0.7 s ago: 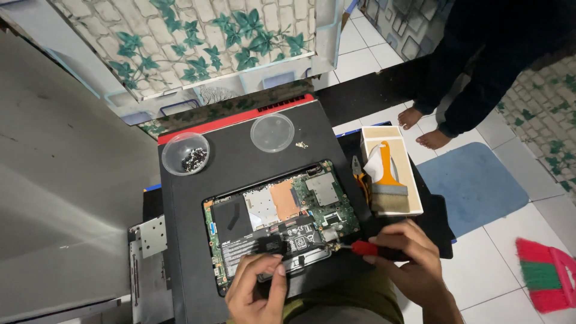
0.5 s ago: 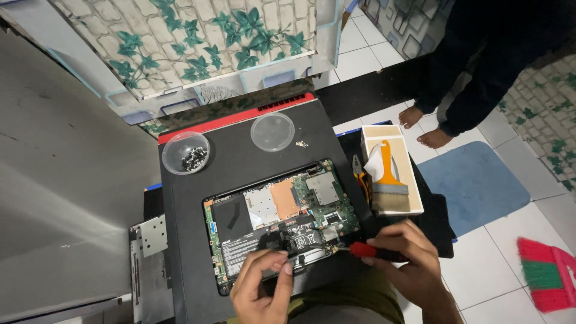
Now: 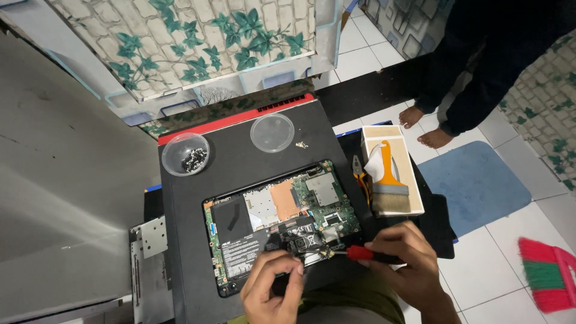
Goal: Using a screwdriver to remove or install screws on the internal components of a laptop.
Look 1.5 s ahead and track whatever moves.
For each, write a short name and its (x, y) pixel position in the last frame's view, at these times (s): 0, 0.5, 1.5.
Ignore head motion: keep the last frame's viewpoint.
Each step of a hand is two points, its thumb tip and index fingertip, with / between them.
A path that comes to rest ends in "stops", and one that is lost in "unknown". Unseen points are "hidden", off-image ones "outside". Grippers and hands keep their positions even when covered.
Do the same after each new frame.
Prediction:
red and black screwdriver: (364, 255) (359, 256) (344, 254)
left hand: (299, 262)/(301, 266) (318, 263)/(319, 264) (303, 258)/(303, 255)
right hand: (360, 259)/(369, 245) (357, 262)/(364, 246) (343, 262)/(348, 246)

